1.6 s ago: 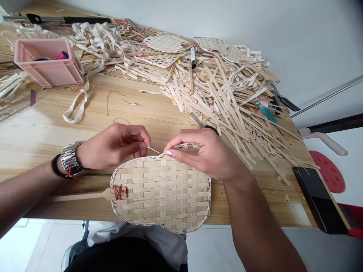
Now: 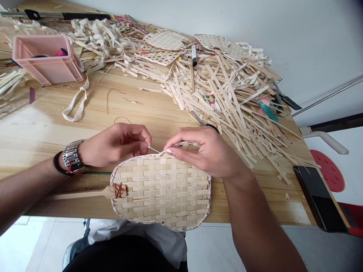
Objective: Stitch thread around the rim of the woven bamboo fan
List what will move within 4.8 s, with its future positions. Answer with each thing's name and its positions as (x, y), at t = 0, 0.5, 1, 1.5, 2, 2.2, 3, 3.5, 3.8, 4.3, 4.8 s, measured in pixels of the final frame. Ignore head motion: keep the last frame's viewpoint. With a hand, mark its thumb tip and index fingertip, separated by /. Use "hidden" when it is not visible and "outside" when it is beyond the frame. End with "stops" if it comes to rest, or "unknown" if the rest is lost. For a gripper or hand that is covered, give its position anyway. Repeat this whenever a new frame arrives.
sewing needle with thread: (154, 150) (154, 150) (154, 150) (154, 150) (154, 149) (154, 150) (154, 151) (155, 150) (164, 148) (183, 144) (214, 137)
left hand: (150, 147)/(149, 152) (149, 148)/(149, 153) (150, 148)/(150, 153) (149, 148)/(149, 152) (148, 147)/(148, 152) (148, 147)/(148, 152) (149, 148)/(149, 154) (151, 149)/(150, 151) (151, 150)/(149, 155) (155, 152)/(152, 155) (153, 154)/(153, 146)
right hand: (168, 152)/(164, 152) (168, 151)/(165, 152) (168, 152)/(165, 152) (168, 151)/(165, 151) (168, 151)/(164, 151) (168, 151)/(164, 151) (166, 151)/(163, 151) (165, 152)/(163, 151) (166, 154)/(161, 152) (165, 155)/(163, 155) (216, 136)/(218, 140)

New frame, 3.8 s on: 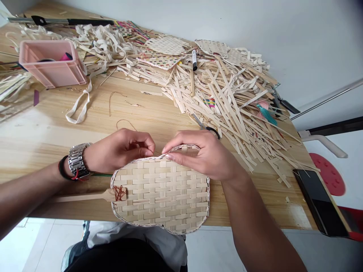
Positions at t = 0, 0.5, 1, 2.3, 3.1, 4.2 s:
woven bamboo fan with handle: (161, 191) (161, 192) (162, 184) (156, 168) (156, 167) (152, 157)
sewing needle with thread: (165, 150) (184, 147) (215, 141) (190, 181) (266, 224) (157, 133)
left hand: (152, 152)/(151, 158) (157, 154)/(154, 157) (154, 157)/(155, 148) (149, 146)/(151, 135) (148, 144)/(150, 125) (146, 129)/(142, 134)
right hand: (168, 156)/(163, 154) (167, 158)/(165, 157) (217, 140)/(219, 144) (191, 181)/(187, 180) (271, 223)/(265, 218) (158, 127)/(152, 128)

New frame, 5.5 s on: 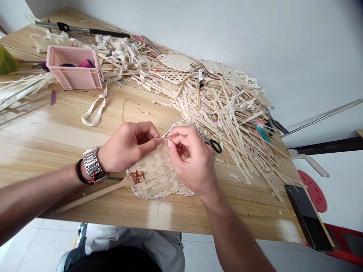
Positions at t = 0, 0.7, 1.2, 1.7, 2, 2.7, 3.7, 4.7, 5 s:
woven bamboo fan with handle: (162, 165) (163, 163) (163, 163) (162, 163) (163, 163) (163, 164) (170, 170) stops
sewing needle with thread: (167, 139) (167, 147) (170, 148) (168, 150) (169, 150) (169, 151) (167, 142) hidden hidden
left hand: (164, 141)/(160, 147) (162, 140)/(159, 144) (161, 138)/(158, 143) (162, 140)/(158, 144) (163, 140)/(158, 145) (162, 140)/(159, 145) (164, 149)/(167, 152) (163, 147)/(164, 145) (163, 147)/(166, 144)
right hand: (170, 143)/(170, 139) (166, 152)/(163, 143) (163, 162)/(164, 145) (164, 158)/(163, 147) (164, 156)/(164, 148) (163, 156)/(164, 151) (162, 150)/(165, 139) (176, 148)/(168, 140) (175, 144)/(167, 135)

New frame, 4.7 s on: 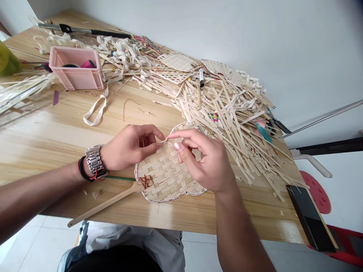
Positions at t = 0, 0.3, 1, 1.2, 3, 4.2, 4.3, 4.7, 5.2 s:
woven bamboo fan with handle: (170, 168) (170, 168) (173, 178) (173, 180) (187, 165) (190, 162) (189, 161) (180, 172) (176, 179)
sewing needle with thread: hidden hidden hidden hidden hidden (111, 94) (111, 93) (145, 124) (156, 135)
left hand: (163, 146)/(164, 144) (163, 146)/(166, 142) (163, 150)/(168, 155) (164, 153)/(166, 158) unknown
right hand: (176, 147)/(168, 139) (175, 143)/(167, 134) (171, 147)/(169, 151) (171, 147)/(169, 152) (191, 131)/(186, 136) (201, 128)/(199, 134) (201, 127)/(199, 134) (184, 133)/(183, 140) (176, 140)/(173, 144)

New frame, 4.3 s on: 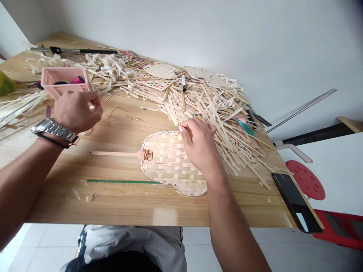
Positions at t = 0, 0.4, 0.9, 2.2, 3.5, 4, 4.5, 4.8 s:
woven bamboo fan with handle: (175, 160) (168, 171) (164, 177) (157, 181) stops
sewing needle with thread: (100, 105) (132, 129) (143, 138) (149, 148) hidden hidden hidden hidden
left hand: (101, 108)/(99, 105) (133, 130)/(133, 133) (142, 141)/(142, 145) (147, 149)/(152, 152) (147, 151)/(150, 157) (147, 149)/(148, 156) stops
right hand: (183, 129)/(181, 134) (168, 135)/(168, 141) (161, 141)/(159, 146) (157, 149)/(153, 151) (157, 150)/(154, 152) (154, 150)/(152, 152) stops

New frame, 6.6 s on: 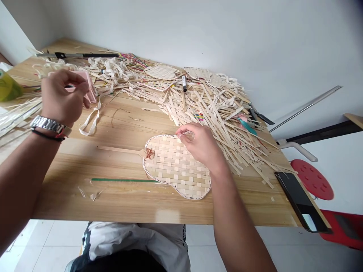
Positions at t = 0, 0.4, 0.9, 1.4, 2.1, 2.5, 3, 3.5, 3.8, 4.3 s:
woven bamboo fan with handle: (178, 164) (173, 166) (162, 175) (160, 177) (160, 176) (159, 176) (158, 177) (155, 179) (159, 175) (158, 177)
sewing needle with thread: hidden hidden (150, 144) (151, 146) (150, 146) (151, 145) (150, 147) (151, 145) (154, 141) (158, 144)
right hand: (180, 136)/(176, 136) (176, 136)/(172, 136) (162, 143)/(160, 144) (157, 148)/(154, 148) (157, 146)/(155, 147) (157, 146)/(154, 147) (155, 146)/(154, 148) (154, 145)/(152, 147) (160, 142)/(158, 143) (157, 144)/(155, 146)

